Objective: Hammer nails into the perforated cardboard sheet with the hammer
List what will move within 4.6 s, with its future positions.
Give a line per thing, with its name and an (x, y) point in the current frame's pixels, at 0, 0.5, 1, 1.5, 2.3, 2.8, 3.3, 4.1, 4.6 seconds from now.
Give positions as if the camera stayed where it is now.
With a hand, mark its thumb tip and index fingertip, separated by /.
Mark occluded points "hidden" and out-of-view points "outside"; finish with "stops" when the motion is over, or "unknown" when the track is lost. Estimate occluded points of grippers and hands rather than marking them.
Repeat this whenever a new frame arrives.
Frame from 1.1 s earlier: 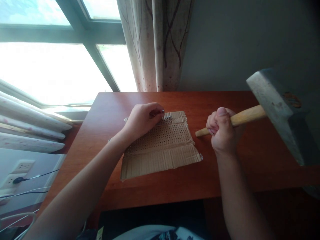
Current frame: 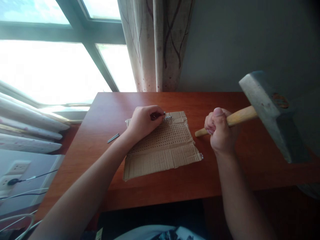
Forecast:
wooden-handled hammer: (251, 113) (193, 108) (181, 106) (183, 106) (181, 109) (178, 111) (179, 111) (203, 97) (239, 101)
left hand: (163, 117)/(164, 117) (162, 117)/(164, 117) (163, 117)/(164, 118) (163, 118)/(165, 118) (161, 129)/(167, 126) stops
right hand: (217, 108)/(219, 128) (190, 117)/(199, 124) (184, 114)/(200, 121) (185, 114)/(199, 121) (184, 118)/(196, 124) (182, 117)/(194, 123) (181, 119)/(190, 124) (194, 105)/(205, 116) (218, 99)/(218, 118)

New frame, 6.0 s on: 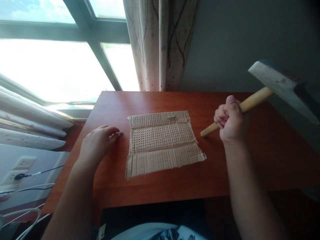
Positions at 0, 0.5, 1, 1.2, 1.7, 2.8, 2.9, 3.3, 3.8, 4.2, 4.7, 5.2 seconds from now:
wooden-handled hammer: (258, 97) (262, 99) (261, 100) (262, 100) (262, 100) (269, 103) (269, 103) (266, 100) (202, 106) (187, 105) (187, 102) (183, 108)
steel nail: (119, 133) (119, 133) (120, 133) (120, 132) (139, 113) (166, 115) stops
left hand: (119, 134)/(119, 135) (117, 133)/(117, 135) (119, 133)/(118, 135) (121, 132)/(119, 134) (141, 117)/(140, 114) (164, 116)/(165, 115) (164, 116)/(165, 116) (165, 116)/(165, 117) (165, 117)/(166, 117) stops
right hand: (229, 96)/(231, 118) (236, 96)/(234, 118) (233, 97)/(235, 119) (233, 97)/(234, 119) (232, 98)/(234, 119) (241, 98)/(239, 120) (239, 98)/(239, 120) (234, 97)/(234, 120) (196, 115)/(204, 122) (185, 116)/(205, 124) (185, 112)/(205, 122) (185, 116)/(198, 124)

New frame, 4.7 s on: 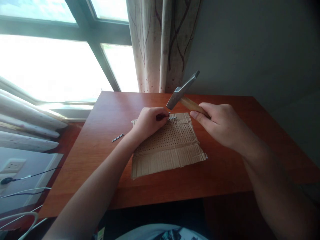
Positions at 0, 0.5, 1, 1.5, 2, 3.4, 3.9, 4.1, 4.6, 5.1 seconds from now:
wooden-handled hammer: (190, 105) (186, 110) (187, 108) (186, 107) (186, 109) (183, 110) (180, 114) (184, 112) (239, 97) (242, 104)
left hand: (167, 119)/(169, 119) (165, 121)/(167, 120) (167, 128)/(170, 125) stops
right hand: (188, 114)/(207, 123) (187, 118)/(200, 125) (189, 115)/(204, 123) (188, 115)/(200, 123) (189, 117)/(201, 124) (185, 118)/(196, 126) (183, 121)/(192, 127) (185, 119)/(196, 126) (220, 94)/(218, 113) (221, 102)/(218, 120)

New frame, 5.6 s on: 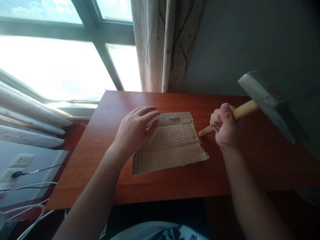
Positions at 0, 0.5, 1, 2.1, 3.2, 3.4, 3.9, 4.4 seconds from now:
wooden-handled hammer: (250, 107) (269, 112) (271, 112) (274, 115) stops
steel nail: (121, 135) (121, 135) (123, 134) (122, 122) (169, 115) stops
left hand: (157, 121)/(162, 115) (122, 134)/(121, 133) (122, 135)/(121, 137) (122, 123)/(121, 123) (167, 116)/(167, 115) stops
right hand: (224, 104)/(223, 123) (243, 104)/(238, 126) (243, 105)/(238, 127) (244, 107)/(239, 129) stops

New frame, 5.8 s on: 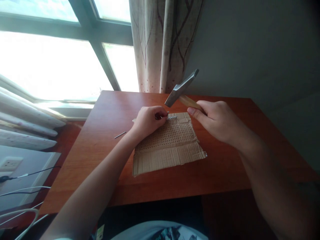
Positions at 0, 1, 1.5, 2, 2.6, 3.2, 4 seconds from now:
wooden-handled hammer: (189, 103) (189, 105) (184, 109) (184, 108) (186, 108) (181, 114) hidden
left hand: (165, 118)/(167, 118) (166, 118)/(168, 118) (165, 119)/(166, 118) (167, 130)/(170, 127) stops
right hand: (185, 111)/(205, 121) (188, 113)/(204, 122) (184, 116)/(198, 125) (185, 114)/(200, 124) (184, 115)/(198, 124) (182, 120)/(192, 128) unknown

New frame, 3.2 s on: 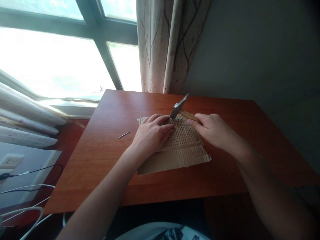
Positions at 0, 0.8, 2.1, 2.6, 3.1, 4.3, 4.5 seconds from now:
wooden-handled hammer: (187, 115) hidden hidden (255, 111) (267, 113) (265, 112) (267, 114)
left hand: (172, 130)/(175, 127) (172, 131)/(174, 128) (172, 130)/(174, 128) (172, 130)/(174, 128) (170, 127)/(173, 121) (126, 135)/(126, 136) (127, 133)/(128, 132)

